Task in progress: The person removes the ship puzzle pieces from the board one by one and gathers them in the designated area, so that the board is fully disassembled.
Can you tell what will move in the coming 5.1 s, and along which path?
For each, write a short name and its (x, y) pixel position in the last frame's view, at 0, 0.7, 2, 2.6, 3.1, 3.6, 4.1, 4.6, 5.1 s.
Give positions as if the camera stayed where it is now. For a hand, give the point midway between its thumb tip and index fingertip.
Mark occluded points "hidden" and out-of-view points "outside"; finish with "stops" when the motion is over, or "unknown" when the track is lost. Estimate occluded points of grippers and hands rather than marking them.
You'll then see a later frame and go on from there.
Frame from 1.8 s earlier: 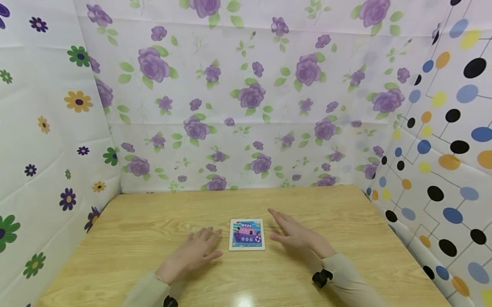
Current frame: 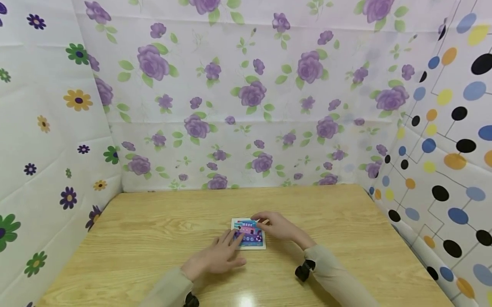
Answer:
teal and white striped puzzle piece: (238, 225) (238, 225) (238, 225) (237, 225) (237, 225) (236, 225) (237, 224) (239, 219) (248, 215)
right hand: (251, 219) (242, 219) (235, 221) (236, 221) (236, 223) (235, 223) (236, 220) (238, 214) (246, 212)

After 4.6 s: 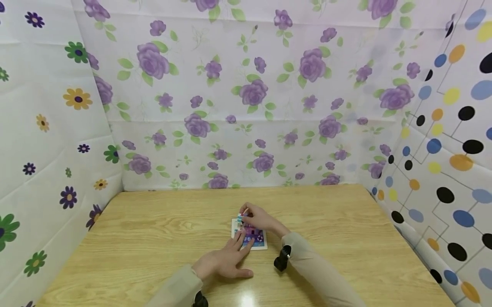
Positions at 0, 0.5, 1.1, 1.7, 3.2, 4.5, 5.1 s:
teal and white striped puzzle piece: (240, 219) (249, 216) (259, 213) (269, 213) (279, 218) hidden hidden
right hand: (238, 214) (247, 212) (257, 209) (266, 210) (276, 214) (260, 209) (251, 212)

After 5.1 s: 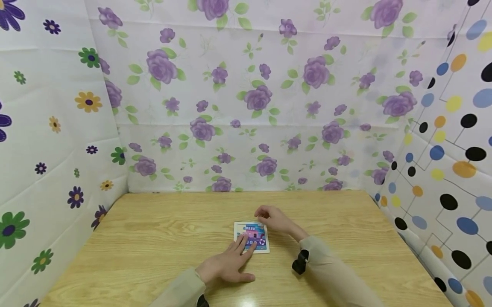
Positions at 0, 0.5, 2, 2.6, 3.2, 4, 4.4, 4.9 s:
blue puzzle piece with ship windows: (251, 228) (251, 228) (250, 226) (251, 223) (254, 221) (263, 221) (268, 219) (274, 218)
right hand: (253, 215) (246, 220) (244, 224) (246, 222) (250, 216) (260, 216) (264, 214) (270, 212)

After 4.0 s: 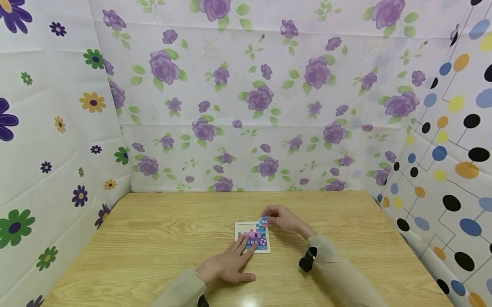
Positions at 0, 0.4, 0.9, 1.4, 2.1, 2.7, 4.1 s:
blue puzzle piece with ship windows: (264, 221) (269, 220) (276, 218) (281, 218) (289, 218) (294, 220) (301, 221)
right hand: (261, 216) (265, 214) (271, 212) (277, 211) (284, 211) (289, 214) (290, 212)

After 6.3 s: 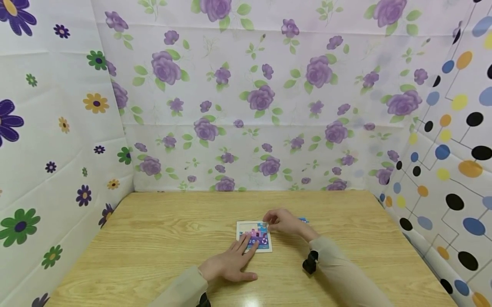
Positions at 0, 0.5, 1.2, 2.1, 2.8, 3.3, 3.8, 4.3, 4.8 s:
light blue sky puzzle piece: (262, 228) (262, 228) (262, 225) (265, 219) (276, 219) (288, 218) (301, 217) (310, 218) (315, 220)
right hand: (261, 223) (257, 224) (253, 228) (258, 221) (268, 219) (279, 217) (292, 216) (302, 217) (306, 219)

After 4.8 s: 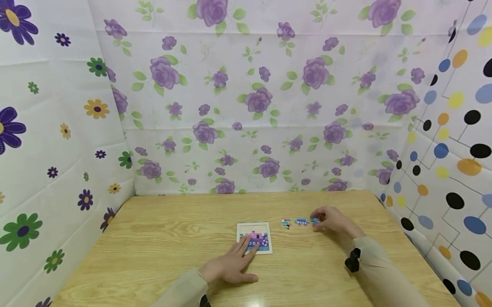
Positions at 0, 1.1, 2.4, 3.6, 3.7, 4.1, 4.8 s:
right hand: (306, 220) (296, 213) (258, 227) (241, 233) stops

